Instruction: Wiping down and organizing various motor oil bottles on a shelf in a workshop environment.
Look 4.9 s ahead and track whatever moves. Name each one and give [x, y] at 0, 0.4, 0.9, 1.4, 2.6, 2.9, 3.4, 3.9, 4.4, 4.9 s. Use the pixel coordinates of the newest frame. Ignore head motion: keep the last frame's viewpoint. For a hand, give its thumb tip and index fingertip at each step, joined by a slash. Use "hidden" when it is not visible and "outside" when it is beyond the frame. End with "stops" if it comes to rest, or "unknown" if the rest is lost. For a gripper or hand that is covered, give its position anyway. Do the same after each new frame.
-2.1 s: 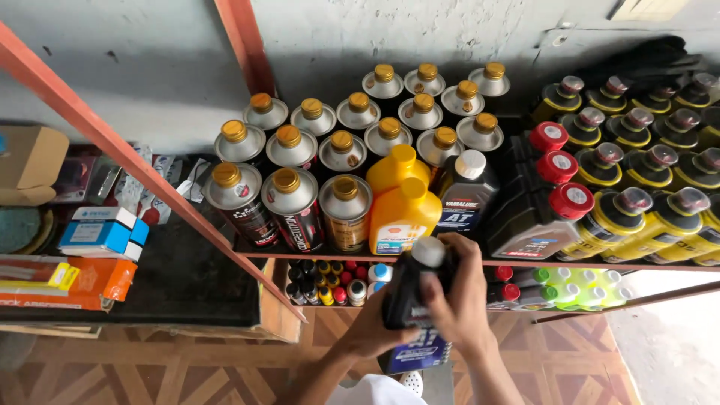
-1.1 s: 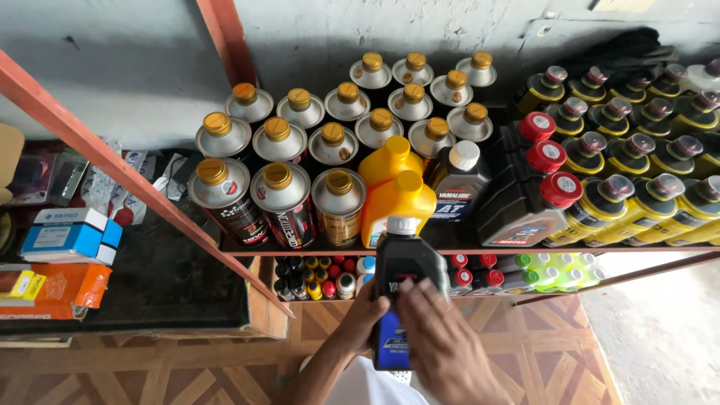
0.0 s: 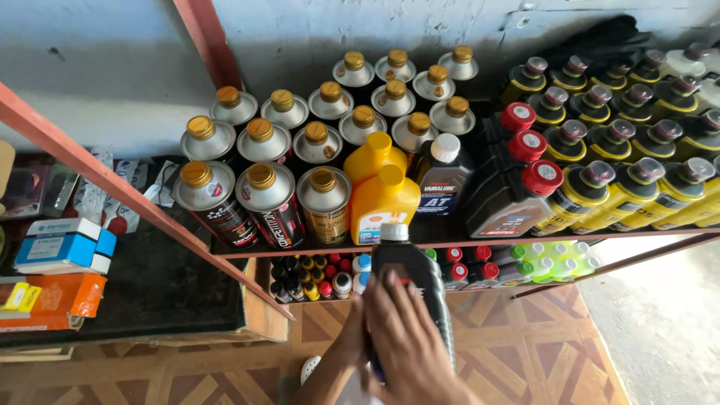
black Yamalube AT oil bottle with white cap: [407, 298] [399, 299] [397, 293] [388, 292] [368, 299] [357, 290] [353, 287] [371, 303] [365, 295] [394, 288]
dark olive-grey wiping cloth: [391, 276] [394, 272] [397, 267] [400, 262] hidden hidden hidden hidden hidden hidden
left hand: [350, 295]/[403, 286] [377, 293]/[395, 283] [347, 291]/[386, 276] [376, 294]/[383, 276] [341, 298]/[361, 290] [329, 288]/[344, 280] [325, 287]/[342, 281] [346, 309]/[360, 284] [338, 304]/[349, 272] [369, 302]/[377, 260]
right hand: [360, 368]/[363, 293] [406, 389]/[403, 327] [382, 379]/[370, 310] [380, 333]/[383, 268] [393, 348]/[403, 267] [404, 369]/[399, 337] [396, 386]/[379, 346] [385, 309]/[391, 247] [382, 362]/[415, 292] [394, 348]/[410, 296]

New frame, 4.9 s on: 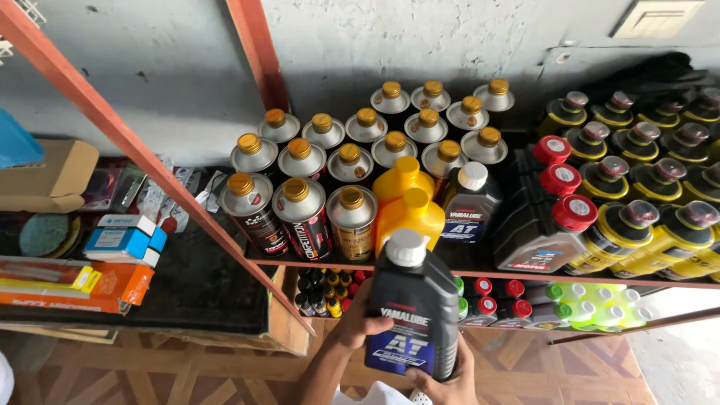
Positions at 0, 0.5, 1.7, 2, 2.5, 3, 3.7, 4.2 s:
black Yamalube AT oil bottle with white cap: [412, 313] [418, 282] [386, 284] [382, 292] [391, 300] [373, 311] [379, 337] [383, 344]
dark olive-grey wiping cloth: hidden hidden [392, 295] [404, 275] [403, 268] [387, 323] [402, 289] [413, 286]
left hand: [386, 324]/[396, 283] [468, 360]/[394, 249] [361, 338]/[391, 299] [367, 340]/[396, 299] [373, 351]/[385, 289] [348, 356]/[374, 323] [349, 380]/[373, 338] [355, 393]/[387, 332]
right hand: [408, 375]/[428, 324] [413, 337]/[442, 310] [392, 329]/[385, 302] [385, 317]/[403, 253] [378, 338]/[375, 275] [380, 361]/[381, 328] [386, 299]/[394, 252] [398, 320]/[412, 255]

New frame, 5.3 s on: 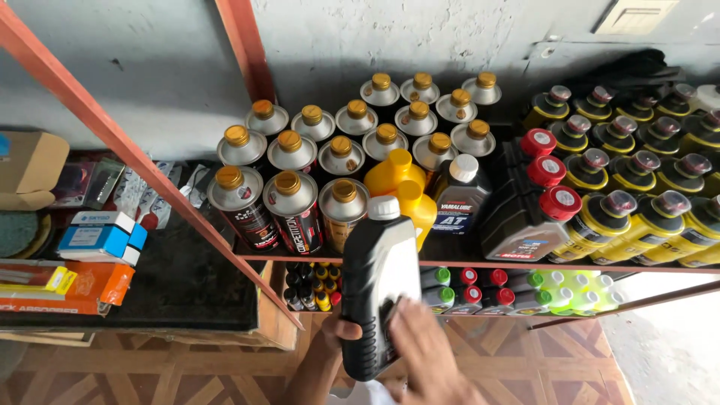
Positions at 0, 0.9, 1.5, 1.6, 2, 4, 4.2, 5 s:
black Yamalube AT oil bottle with white cap: [380, 290] [360, 267] [409, 278] [411, 280] [441, 260] [447, 335] [449, 296] [506, 225]
dark olive-grey wiping cloth: [390, 315] hidden hidden hidden hidden hidden hidden [607, 216]
left hand: [355, 338]/[377, 292] [384, 335]/[376, 292] [403, 350]/[407, 281] [408, 347]/[413, 281] [440, 318]/[419, 241] [412, 348]/[468, 265] [427, 355]/[432, 255] [492, 263]/[495, 204]
right hand: [386, 383]/[394, 318] [395, 340]/[387, 313] [437, 326]/[448, 270] [437, 324]/[444, 271] [447, 312]/[480, 275] unknown

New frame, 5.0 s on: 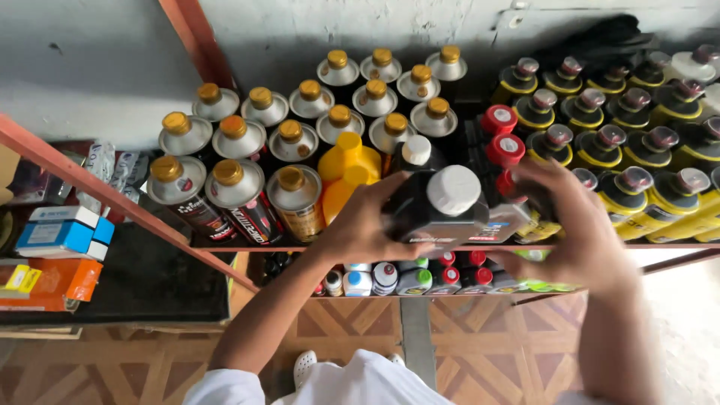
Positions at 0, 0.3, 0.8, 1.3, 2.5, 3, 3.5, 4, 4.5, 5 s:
black Yamalube AT oil bottle with white cap: [436, 214] [448, 212] [445, 211] [436, 210] [428, 199] [433, 204] [433, 207] [434, 206] [429, 205] [420, 207]
black Yamalube AT oil bottle with white cap: [414, 166] [414, 166] [414, 166] [414, 166] [414, 166] [423, 160] [418, 161] [464, 119] [531, 83] [540, 237]
left hand: [423, 252]/[425, 192] [436, 247]/[438, 202] [439, 240]/[436, 177] [430, 231]/[429, 172] [424, 212]/[414, 150] [434, 218]/[434, 161] [436, 216]/[435, 169] [433, 216]/[434, 165] [428, 215]/[427, 163] [406, 259]/[419, 207]
right hand: [501, 257]/[512, 178] [489, 236]/[457, 179] [463, 232]/[451, 188] [457, 221]/[453, 181] [431, 196]/[424, 153] [422, 164]/[406, 137] [430, 176]/[410, 140] [474, 132]/[470, 70] [569, 101]/[571, 73] [585, 271]/[601, 175]

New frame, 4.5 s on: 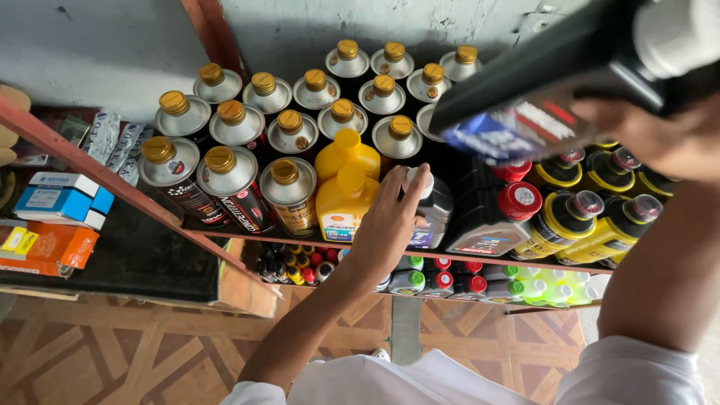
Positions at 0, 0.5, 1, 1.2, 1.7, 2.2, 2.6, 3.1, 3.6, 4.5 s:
black Yamalube AT oil bottle with white cap: [551, 90] [535, 267] [396, 300] [380, 287] [346, 310] [328, 308] [318, 291] [310, 296] [310, 307] [309, 307]
dark olive-grey wiping cloth: hidden hidden [441, 257] [386, 303] [341, 269] [317, 271] [306, 271] [292, 271] [277, 271] [322, 286]
left hand: [423, 221]/[427, 168] [391, 269]/[409, 218] [384, 319]/[386, 285] [367, 314]/[372, 284] [334, 324]/[352, 291] [304, 303]/[329, 287] [266, 280]/[313, 276] [259, 275]/[296, 286] [284, 305]/[308, 292] [295, 330]/[311, 291]
right hand: [590, 115]/[597, 84] [578, 308]/[610, 208] [394, 272]/[440, 225] [366, 333]/[372, 300] [329, 315]/[330, 270] [280, 334]/[317, 259] outside/[303, 339] [268, 404]/[251, 339] [249, 347]/[284, 257] [298, 296]/[321, 250]

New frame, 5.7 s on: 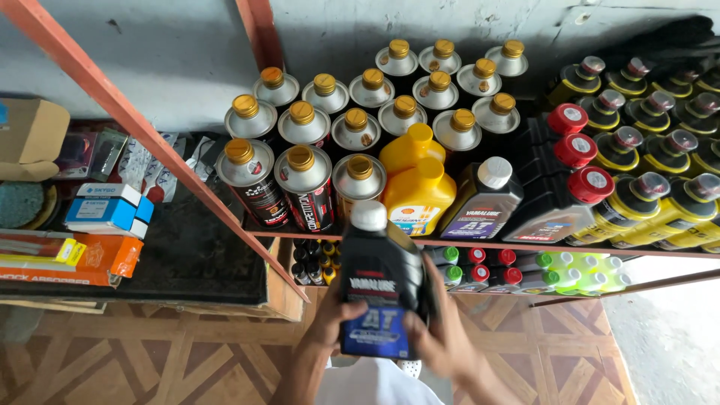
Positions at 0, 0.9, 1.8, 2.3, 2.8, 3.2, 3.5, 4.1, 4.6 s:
black Yamalube AT oil bottle with white cap: [378, 287] [377, 284] [416, 259] [367, 256] [365, 261] [369, 267] [386, 280] [377, 297] [374, 311]
dark olive-grey wiping cloth: [425, 295] [434, 324] [463, 328] [443, 300] [417, 290] [407, 298] [388, 273] [393, 282] [369, 259]
left hand: [361, 310]/[370, 273] [363, 311]/[366, 271] [401, 302]/[378, 218] [381, 316]/[379, 276] [361, 308]/[370, 275] [361, 316]/[370, 280] [372, 332]/[390, 288] [372, 334]/[383, 284] [374, 340]/[384, 292]
right hand: [409, 320]/[420, 263] [396, 350]/[421, 278] [409, 327]/[460, 295] [387, 373]/[422, 302] [391, 384]/[414, 297] [398, 362]/[397, 313] [381, 377]/[381, 294] [394, 381]/[381, 303] [366, 364]/[344, 301]

